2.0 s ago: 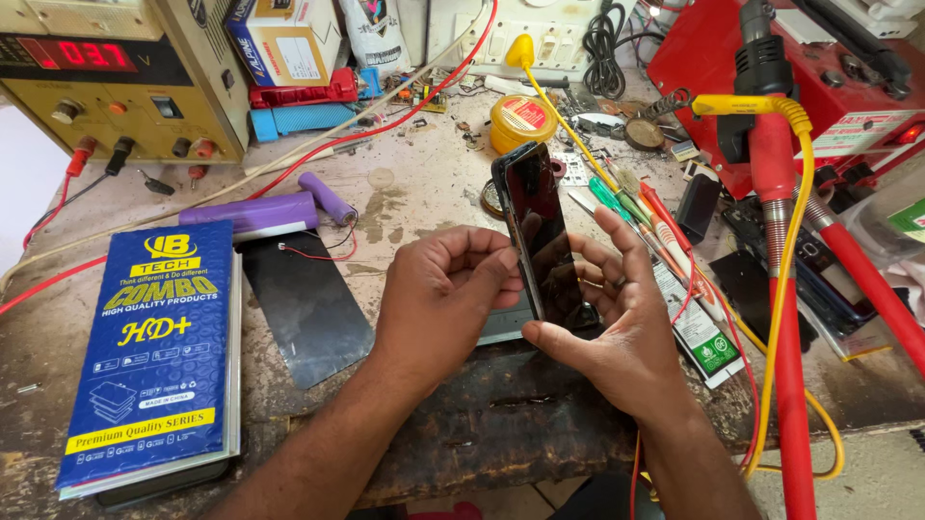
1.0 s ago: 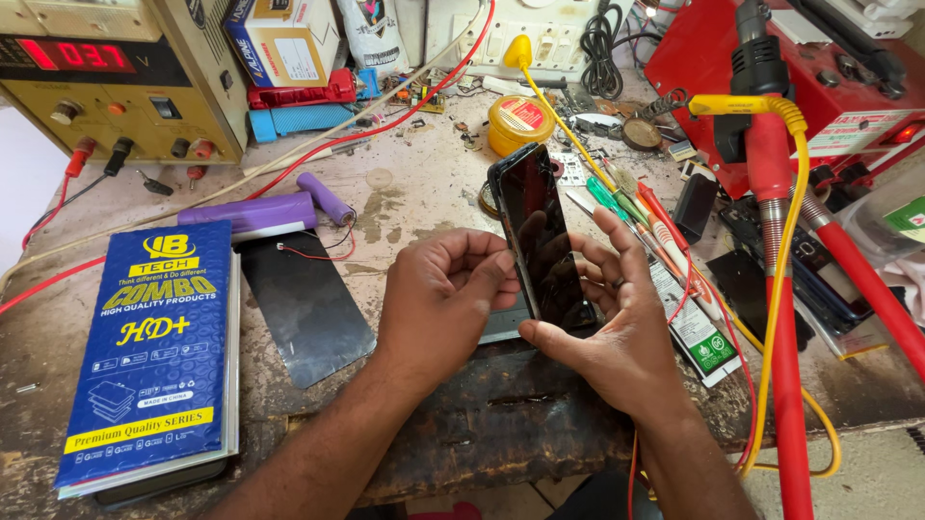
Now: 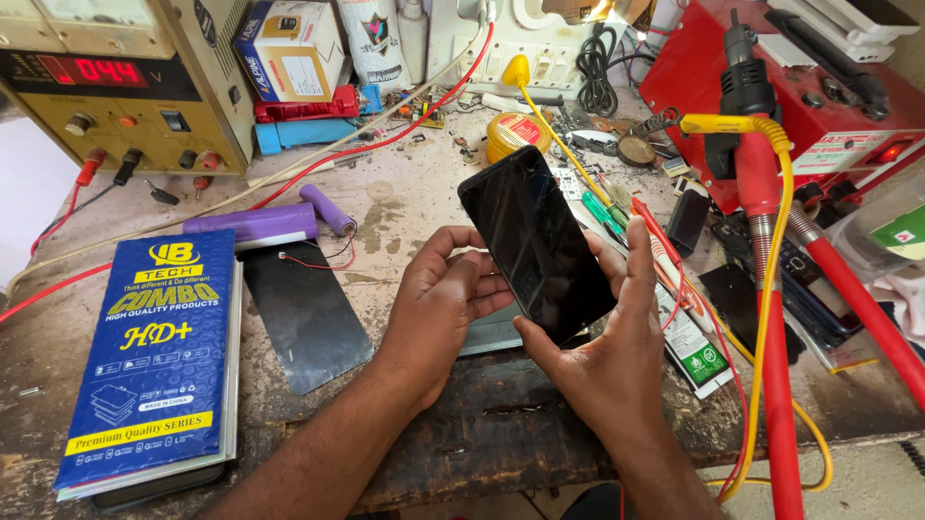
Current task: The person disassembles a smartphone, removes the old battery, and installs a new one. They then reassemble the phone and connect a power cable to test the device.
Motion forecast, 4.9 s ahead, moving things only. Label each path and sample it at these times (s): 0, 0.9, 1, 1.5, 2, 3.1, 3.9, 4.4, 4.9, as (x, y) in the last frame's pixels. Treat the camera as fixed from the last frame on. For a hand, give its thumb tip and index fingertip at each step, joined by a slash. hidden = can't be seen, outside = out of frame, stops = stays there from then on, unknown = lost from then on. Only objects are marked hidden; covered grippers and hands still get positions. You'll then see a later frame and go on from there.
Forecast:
smartphone chassis: (529, 250) (514, 250) (515, 251) (516, 252) (515, 251) (480, 244) (447, 236) (462, 229) (469, 238)
phone display panel with flex cable: (538, 246) (538, 245) (539, 247) (539, 248) (540, 247) (544, 231) (520, 272) (526, 299) (529, 319)
old white phone battery with yellow edges: hidden hidden hidden hidden hidden (493, 265) (460, 251) (474, 254) (474, 270)
left hand: (477, 260)/(491, 244) (497, 258)/(505, 254) (497, 260)/(504, 257) (500, 260)/(506, 257) (497, 263)/(504, 260) (439, 233)/(508, 216) (510, 278)/(505, 225) (547, 307)/(502, 225) (557, 325)/(499, 207)
right hand: (521, 325)/(647, 221) (521, 330)/(631, 222) (522, 331)/(631, 222) (522, 332)/(631, 221) (519, 335)/(638, 219) (545, 324)/(591, 223) (517, 364)/(575, 260) (552, 242)/(586, 164) (497, 210)/(489, 149)

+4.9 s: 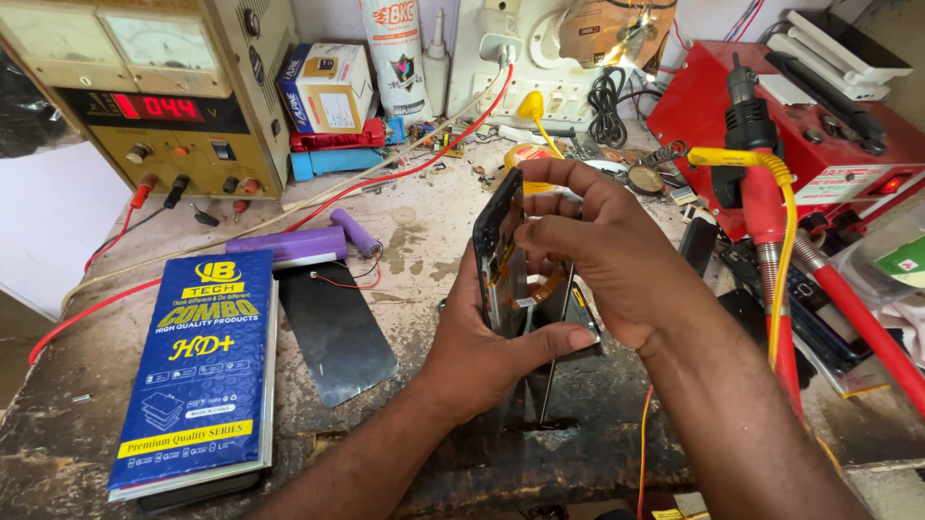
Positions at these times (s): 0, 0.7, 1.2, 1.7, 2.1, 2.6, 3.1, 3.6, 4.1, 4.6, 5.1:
smartphone chassis: (499, 257) (508, 263) (474, 252) (473, 250) (469, 251) (442, 242) (412, 261) (460, 264) (499, 287) (499, 285) (521, 280)
phone display panel with flex cable: (554, 332) (558, 341) (535, 319) (530, 346) (528, 351) (505, 304) (537, 235) (496, 229) (436, 221) stops
old white phone battery with yellow edges: (503, 286) (512, 292) (484, 271) (484, 282) (481, 283) (453, 264) (434, 279) (469, 278) (501, 303) (502, 301) (512, 313)
left hand: (581, 337)/(525, 230) (589, 346)/(531, 227) (554, 303)/(522, 247) (555, 309)/(508, 228) (558, 311)/(503, 225) (535, 280)/(466, 224) (413, 226)/(424, 226) (383, 230)/(497, 222) (429, 237)/(533, 240) (436, 231)/(541, 249) (464, 267)/(538, 228)
right hand: (525, 231)/(517, 177) (528, 233)/(509, 167) (540, 243)/(533, 203) (484, 259)/(484, 236) (481, 258)/(484, 241) (534, 270)/(554, 205) (575, 253)/(565, 240) (528, 223)/(523, 213) (527, 268)/(521, 225) (558, 244)/(553, 223) (539, 270)/(540, 238)

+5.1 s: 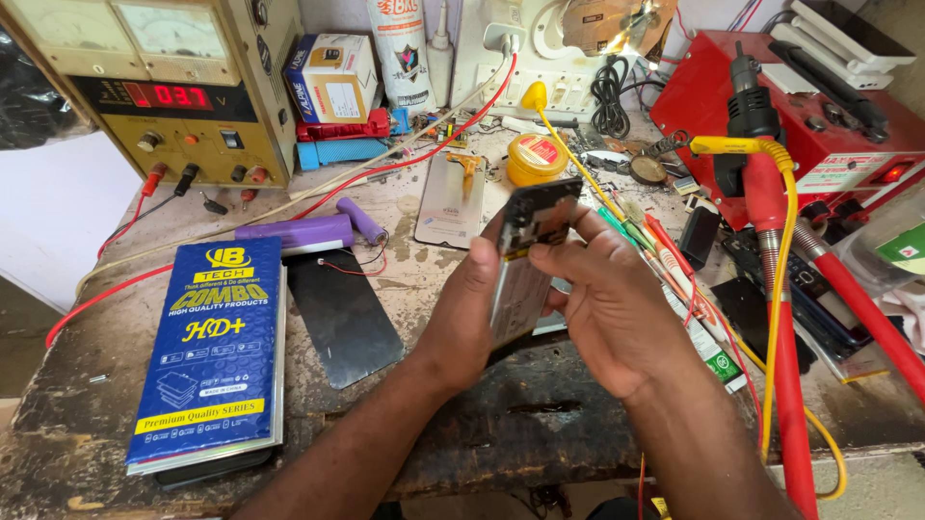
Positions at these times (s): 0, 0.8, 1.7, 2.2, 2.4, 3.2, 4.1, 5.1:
smartphone chassis: (526, 260) (518, 247) (545, 245) (487, 248) (489, 252) (485, 265) (482, 259) (491, 277)
old white phone battery with yellow edges: (517, 292) (514, 279) (499, 271) (491, 267) (493, 267) (491, 278) (488, 270) (493, 283)
left hand: (471, 244)/(543, 210) (478, 245)/(494, 189) (510, 275)/(518, 187) (428, 210)/(525, 208) (410, 207)/(527, 218) (441, 216)/(520, 247) (436, 206)/(512, 238) (458, 226)/(515, 242)
right hand: (544, 250)/(545, 219) (535, 269)/(521, 225) (548, 256)/(540, 223) (580, 225)/(550, 202) (567, 261)/(558, 240) (541, 339)/(543, 329) (579, 263)/(591, 245) (533, 342)/(523, 319)

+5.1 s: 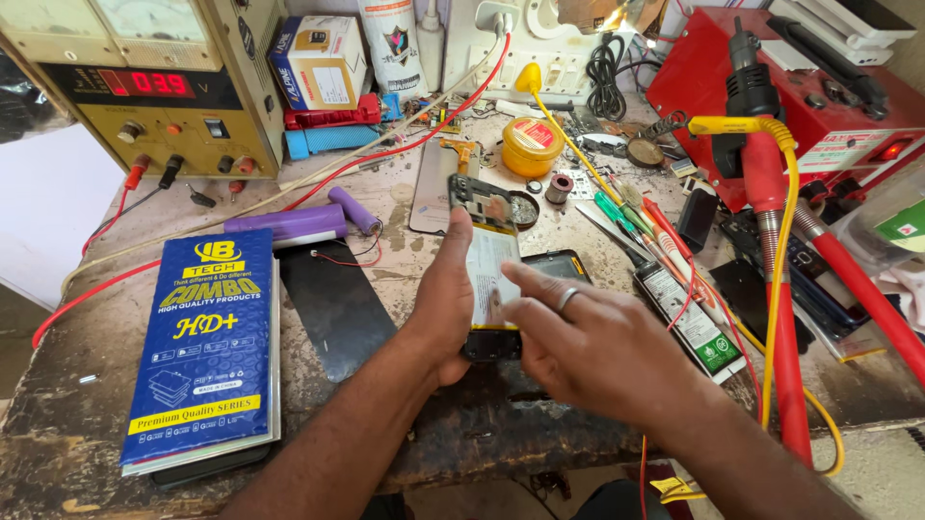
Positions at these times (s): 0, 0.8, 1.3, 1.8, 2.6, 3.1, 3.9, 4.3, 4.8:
smartphone chassis: (488, 267) (517, 283) (506, 263) (456, 240) (542, 296) (478, 244) (539, 297) (524, 304) (524, 304)
old white phone battery with yellow edges: (491, 274) (580, 313) (590, 328) (592, 315) (436, 201) stops
blue IB Tech Combo package: (202, 341) (202, 341) (202, 341) (202, 341) (202, 341) (202, 341) (202, 341) (204, 359) (253, 350)
white Newtech battery box: hidden hidden hidden hidden hidden hidden hidden (268, 394) (174, 371)
left hand: (453, 216)/(513, 231) (513, 236)/(567, 272) (504, 252)/(530, 238) (475, 235)/(469, 211) (562, 307)/(556, 277) (468, 226)/(451, 208) (452, 352)/(378, 268) (177, 360)/(118, 321) (252, 408)/(145, 326)
right hand: (533, 334)/(522, 310) (580, 273)/(559, 229) (585, 278)/(574, 256) (566, 352)/(611, 301) (488, 198)/(489, 170) (554, 338)/(564, 312) (536, 350)/(569, 287) (342, 390)/(356, 334) (281, 360)/(306, 309)

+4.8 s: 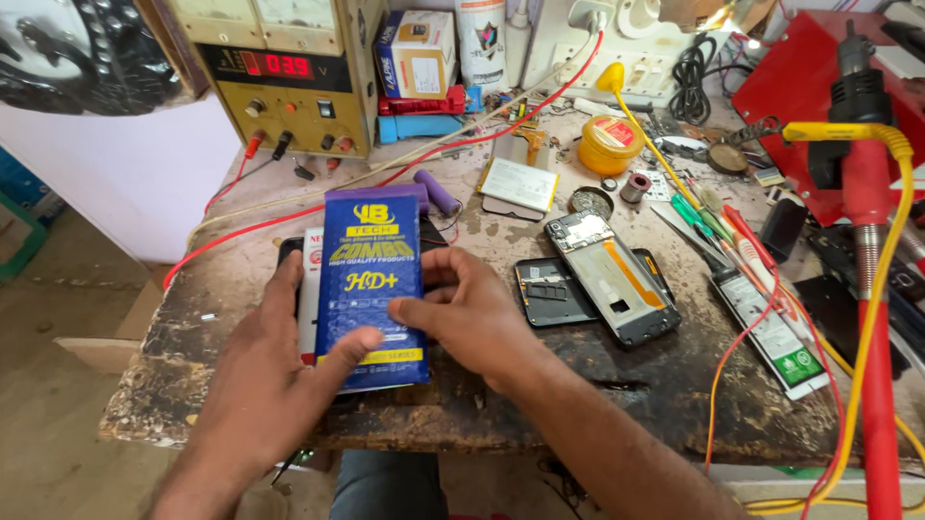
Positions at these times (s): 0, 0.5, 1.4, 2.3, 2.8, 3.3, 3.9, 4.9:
blue IB Tech Combo package: (371, 289) (521, 204) stops
white Newtech battery box: (311, 296) (380, 286) (623, 270) (629, 255) (645, 263) (514, 199) (558, 237) (336, 263)
new yellow-edged battery with green sticker: hidden hidden (652, 292) (667, 287) (689, 295) (705, 275) (663, 285) (667, 288)
left hand: (372, 335)/(287, 258) (453, 345)/(365, 245) (612, 214)/(608, 182) (618, 250)/(625, 252) (632, 268)/(643, 285) (517, 226)/(533, 231) (565, 253)/(555, 228) (418, 356)/(370, 276)
right hand: (392, 302)/(410, 264) (544, 203)/(571, 172) (698, 292)/(674, 273) (659, 323)/(715, 248) (695, 305)/(746, 281) (728, 244)/(722, 235) (700, 242)/(667, 240) (666, 250)/(678, 230)

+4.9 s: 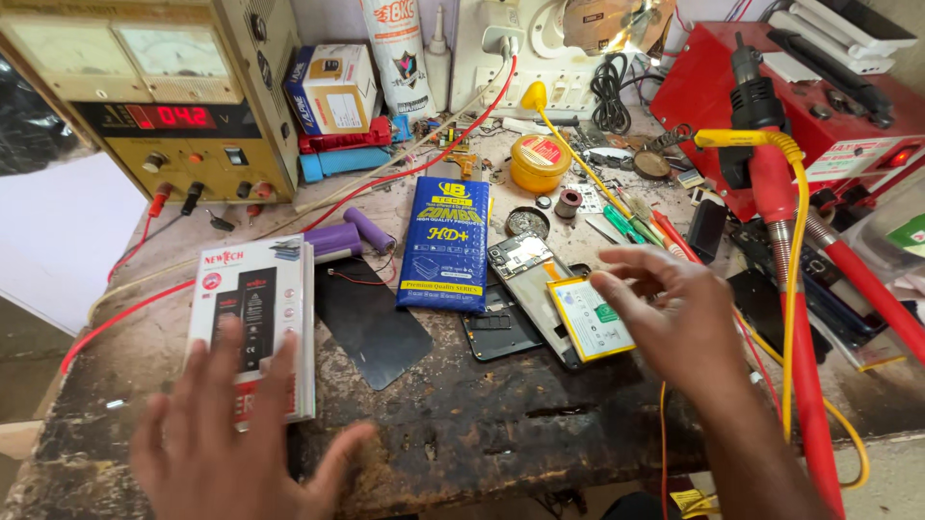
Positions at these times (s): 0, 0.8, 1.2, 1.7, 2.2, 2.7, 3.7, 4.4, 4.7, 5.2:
smartphone chassis: (539, 293) (557, 290) (538, 307) (527, 300) (534, 307) (560, 295) (562, 298) (565, 291) (562, 295) (572, 301)
white Newtech battery box: (253, 326) (227, 339) stops
new yellow-edged battery with green sticker: (593, 316) (607, 331) (594, 394) (583, 386) (643, 375) (754, 363) (726, 344) (683, 335) (705, 325) (643, 315)
left hand: (343, 429)/(277, 350) (534, 298)/(509, 288) (549, 317)/(541, 291) (539, 307)/(543, 293) (540, 300)/(537, 284) (564, 287)/(561, 270) (559, 289)/(551, 264) (561, 283)/(561, 260) (557, 283)/(564, 270) (551, 295)/(567, 289)
right hand: (585, 279)/(596, 255) (578, 369)/(625, 327) (624, 365)/(639, 326) (606, 368)/(605, 332) (672, 354)/(658, 325) (781, 330)/(701, 299) (750, 314)/(667, 281) (704, 294)/(658, 272) (765, 305)/(649, 272) (626, 336)/(655, 298)

